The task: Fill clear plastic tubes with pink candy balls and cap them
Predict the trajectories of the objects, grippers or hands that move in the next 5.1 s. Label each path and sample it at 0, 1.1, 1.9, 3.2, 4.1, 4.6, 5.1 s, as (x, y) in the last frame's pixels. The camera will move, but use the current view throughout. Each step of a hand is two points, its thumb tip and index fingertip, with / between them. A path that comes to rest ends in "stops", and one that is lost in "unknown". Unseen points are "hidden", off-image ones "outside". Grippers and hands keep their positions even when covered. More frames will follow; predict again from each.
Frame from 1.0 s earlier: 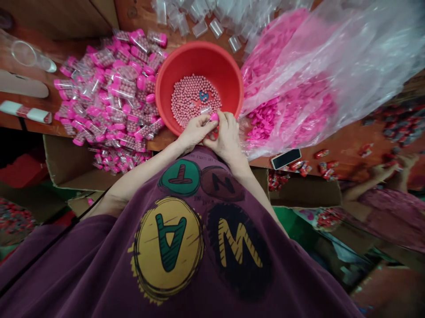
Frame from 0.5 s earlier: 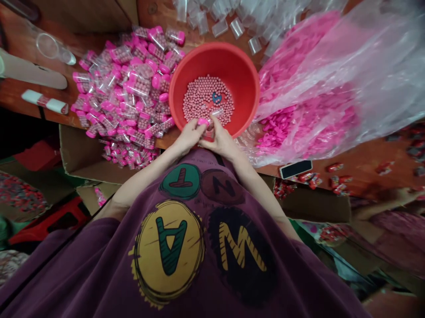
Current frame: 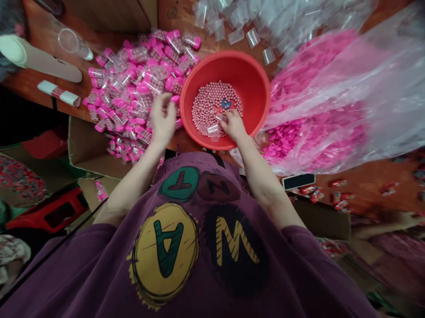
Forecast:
clear plastic tube: (220, 118) (211, 116) (241, 109) (220, 118) (197, 133) (228, 136) (240, 130)
left hand: (180, 110)/(182, 102) (212, 118)/(212, 112) (207, 119)/(210, 116) (218, 116)/(225, 111) (204, 122)/(201, 126) (232, 120)/(233, 131) (242, 131)/(244, 125)
right hand: (219, 120)/(219, 116) (213, 132)/(207, 119) (240, 103)/(237, 106) (225, 122)/(218, 111) (233, 130)/(228, 127) (269, 145)/(268, 146) (250, 128)/(248, 117)

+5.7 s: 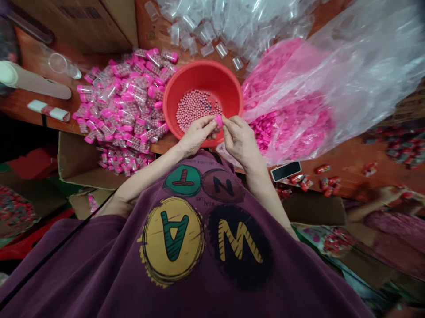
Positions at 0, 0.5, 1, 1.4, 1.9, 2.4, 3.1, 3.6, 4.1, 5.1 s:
clear plastic tube: (214, 127) (214, 128) (212, 135) (205, 139) hidden hidden hidden hidden hidden hidden
pink plastic cap: (219, 121) (218, 124) (214, 127) (206, 133) hidden hidden hidden hidden hidden hidden
clear plastic tube: (198, 131) (198, 131) (198, 131) (198, 131) (198, 131) (195, 129) (208, 129) (192, 120) (197, 120) (202, 114)
left hand: (222, 117)/(221, 123) (223, 122)/(220, 125) (215, 126)/(215, 132) (209, 135)/(208, 138) (131, 82)/(126, 76) (194, 125)/(197, 120) (204, 128)/(200, 115) (182, 125)/(184, 122) (197, 120)/(197, 115) (202, 106)/(206, 103)
right hand: (221, 129)/(212, 121) (212, 133)/(216, 119) (203, 140)/(210, 127) (198, 145)/(204, 136) (202, 132)/(198, 127) (200, 130)/(196, 127) (210, 131)/(206, 125) (199, 118)/(193, 119) (197, 127)/(196, 118) (222, 100)/(216, 99)

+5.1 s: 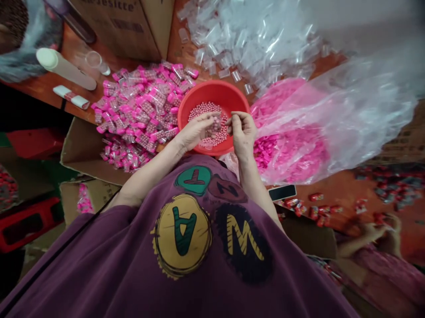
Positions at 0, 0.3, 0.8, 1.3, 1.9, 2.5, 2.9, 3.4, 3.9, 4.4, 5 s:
clear plastic tube: (214, 123) (200, 126) (205, 138) (215, 139) (245, 135) (246, 125) (246, 126) (254, 138) (257, 137) (253, 138) (223, 142)
pink plastic cap: hidden hidden hidden hidden (255, 135) (256, 118) (256, 119) (264, 136) (272, 126) (261, 130) (227, 135)
left hand: (216, 115)/(219, 114) (206, 111)/(204, 120) (210, 131)/(209, 134) (222, 129)/(219, 136) (252, 135)/(250, 129) (255, 121)/(252, 120) (257, 121)/(255, 120) (271, 136)/(261, 135) (274, 120)/(263, 129) (261, 139)/(260, 139) (229, 135)/(227, 142)
right hand: (235, 114)/(229, 112) (220, 134)/(217, 133) (255, 155)/(252, 152) (249, 149)/(249, 149) (252, 135)/(252, 127) (260, 124)/(259, 114) (260, 127)/(256, 115) (293, 119)/(265, 110) (233, 144)/(279, 114) (238, 139)/(263, 118) (218, 142)/(225, 132)

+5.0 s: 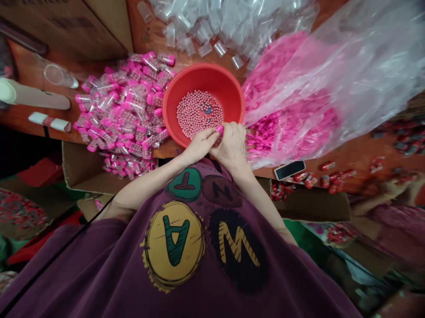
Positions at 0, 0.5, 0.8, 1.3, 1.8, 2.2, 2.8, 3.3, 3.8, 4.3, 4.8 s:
clear plastic tube: hidden hidden hidden hidden (201, 137) (208, 129) (186, 117) (199, 118) (201, 131) (204, 136) (202, 142)
left hand: (222, 131)/(221, 138) (222, 127)/(222, 136) (223, 124)/(222, 136) (138, 105)/(132, 96) unknown
right hand: (213, 139)/(218, 127) (210, 141)/(218, 123) (210, 142)/(219, 119) (213, 134)/(213, 127) (200, 138)/(203, 137) (211, 130)/(210, 126) (186, 121)/(183, 121) (197, 121)/(197, 106) (209, 126)/(203, 125) (216, 122)/(216, 124) (252, 138)/(249, 135)

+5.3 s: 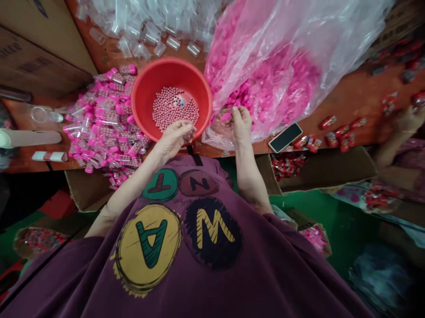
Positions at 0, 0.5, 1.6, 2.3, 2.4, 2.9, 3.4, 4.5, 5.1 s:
clear plastic tube: (189, 133) (190, 119) (188, 120) (193, 123) (194, 125) (185, 139) hidden hidden hidden
pink plastic cap: (234, 110) (198, 116) (191, 114) (193, 113) (193, 115) (182, 133) hidden hidden hidden
clear plastic tube: hidden hidden hidden hidden hidden hidden (177, 131) (174, 121) (169, 118)
left hand: (194, 124)/(191, 126) (202, 117)/(193, 116) (196, 113)/(197, 116) (197, 112)/(196, 121) (197, 113)/(195, 122) (182, 131)/(182, 134) (128, 126)/(123, 120) (156, 138)/(154, 132) (164, 118)/(162, 113)
right hand: (234, 106)/(227, 105) (203, 120)/(202, 117) (197, 120)/(190, 116) (188, 131)/(191, 109) (188, 131)/(191, 111) (181, 145)/(182, 133) (178, 134)/(175, 129) (176, 121)/(175, 124) (165, 122)/(168, 110)

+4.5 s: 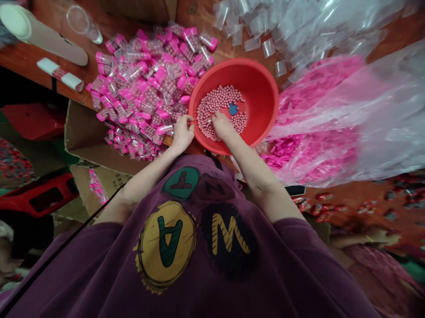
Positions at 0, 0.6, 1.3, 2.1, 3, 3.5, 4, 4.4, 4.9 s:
clear plastic tube: (214, 118) (221, 120) (241, 129) (227, 123) (230, 127) (219, 139) (243, 138) (247, 134) (248, 137)
left hand: (191, 126)/(193, 120) (218, 119)/(220, 113) (237, 135)/(245, 120) (223, 128)/(230, 117) (233, 130)/(233, 126) (226, 129)/(224, 132) (246, 142)/(249, 131) (252, 136)/(254, 127) (257, 130)/(256, 127)
right hand: (217, 120)/(213, 121) (215, 122)/(222, 110) (242, 136)/(247, 125) (227, 127)/(229, 117) (257, 140)/(256, 137) (275, 142)/(279, 139) unknown

